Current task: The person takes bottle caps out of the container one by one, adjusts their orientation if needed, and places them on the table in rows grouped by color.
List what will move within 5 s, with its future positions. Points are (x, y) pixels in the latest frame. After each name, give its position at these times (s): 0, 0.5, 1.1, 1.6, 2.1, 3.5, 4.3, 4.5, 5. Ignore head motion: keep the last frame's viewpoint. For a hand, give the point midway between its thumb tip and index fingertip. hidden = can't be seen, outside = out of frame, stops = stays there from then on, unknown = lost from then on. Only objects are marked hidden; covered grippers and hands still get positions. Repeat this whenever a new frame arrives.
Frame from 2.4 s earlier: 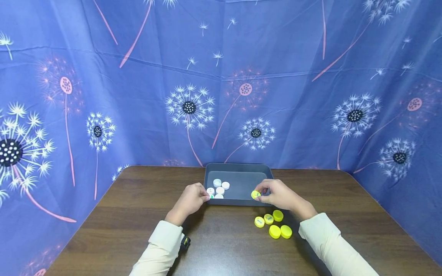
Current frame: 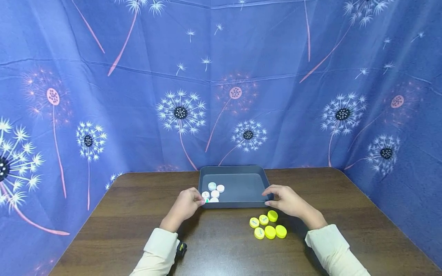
left hand: (206, 205) (206, 205) (207, 204) (206, 204) (207, 204) (207, 204) (209, 202) (211, 198) (220, 191)
right hand: (269, 202) (271, 205) (272, 207) stops

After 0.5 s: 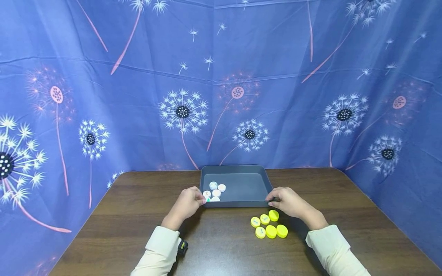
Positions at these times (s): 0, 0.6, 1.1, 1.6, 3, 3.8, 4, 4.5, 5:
left hand: (207, 204) (208, 203) (208, 203) (208, 203) (208, 203) (211, 202) (213, 197) (222, 190) (224, 198)

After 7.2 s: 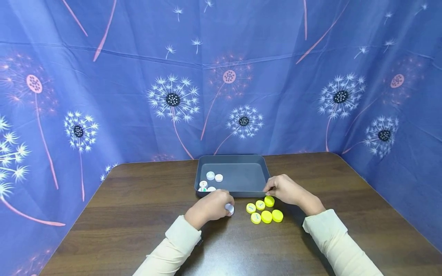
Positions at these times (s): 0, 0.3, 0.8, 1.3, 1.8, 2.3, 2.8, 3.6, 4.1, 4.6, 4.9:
white bottle cap: (211, 189) (211, 189) (211, 189) (211, 189) (212, 191) (213, 192) (214, 193) (212, 191) (215, 191) (216, 203) (218, 209)
left hand: (235, 213) (236, 206) (219, 183) (216, 183) (220, 189) (219, 192) (217, 195) (216, 193) (220, 194) (219, 207) (221, 213)

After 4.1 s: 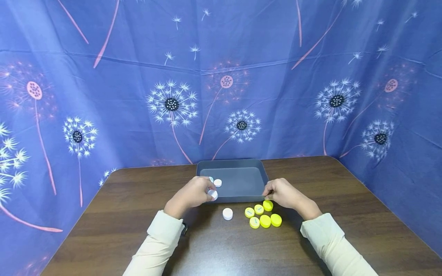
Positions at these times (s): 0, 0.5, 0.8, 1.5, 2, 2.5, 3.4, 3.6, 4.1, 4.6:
white bottle cap: (213, 195) (215, 206) (217, 213) stops
left hand: (218, 198) (217, 210) (219, 216) (219, 214) (211, 201) (208, 188) (205, 194) (206, 194) (208, 194) (212, 199)

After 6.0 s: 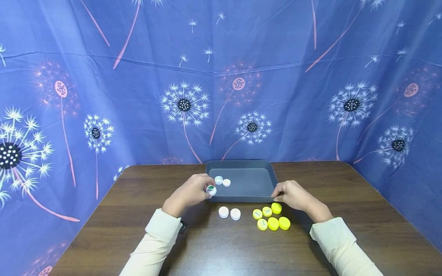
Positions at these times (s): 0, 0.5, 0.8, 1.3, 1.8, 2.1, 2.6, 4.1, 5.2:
white bottle cap with green logo: (211, 190) (211, 207) (211, 210) stops
left hand: (216, 193) (215, 213) (214, 216) (213, 216) (213, 212) (213, 210) (214, 207) (233, 183) (233, 191)

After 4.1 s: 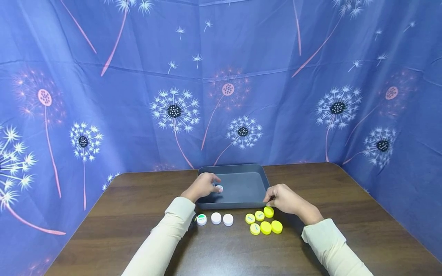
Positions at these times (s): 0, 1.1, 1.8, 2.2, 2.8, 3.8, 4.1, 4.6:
white bottle cap: (219, 189) (220, 192) (216, 190) (219, 199) (225, 212) (230, 228) (230, 232) (229, 234)
left hand: (225, 188) (225, 195) (222, 194) (228, 200) (231, 217) (234, 236) (232, 240) (231, 240)

